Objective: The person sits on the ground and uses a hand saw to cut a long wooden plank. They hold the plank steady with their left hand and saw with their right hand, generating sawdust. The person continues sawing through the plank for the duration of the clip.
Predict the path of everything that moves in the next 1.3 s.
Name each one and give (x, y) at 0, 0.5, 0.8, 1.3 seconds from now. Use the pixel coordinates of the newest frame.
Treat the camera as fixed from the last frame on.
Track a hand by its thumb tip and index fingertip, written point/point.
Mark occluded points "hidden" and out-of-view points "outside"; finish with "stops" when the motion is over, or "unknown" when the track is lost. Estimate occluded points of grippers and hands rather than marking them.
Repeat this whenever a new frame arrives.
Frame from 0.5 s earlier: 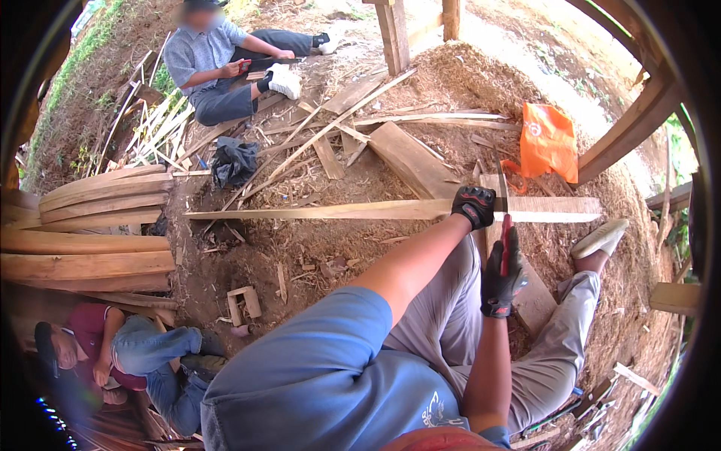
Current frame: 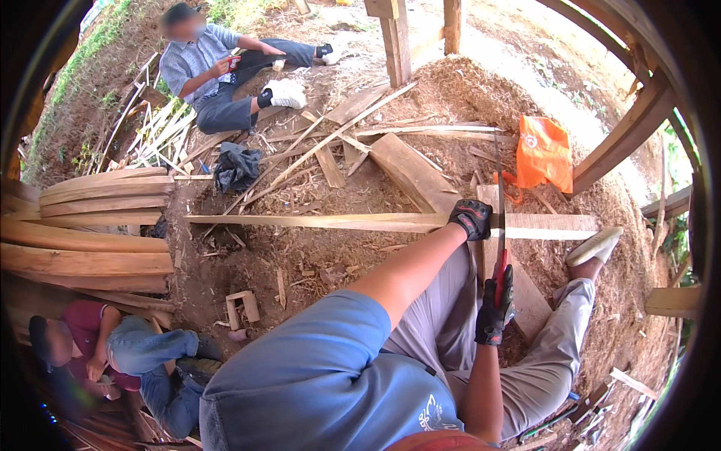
hand saw with red handle: (501, 239) (503, 258) (507, 293) (507, 253)
right hand: (490, 283)/(509, 267) (502, 304)/(518, 283) (503, 348)/(520, 325) (507, 294)/(520, 277)

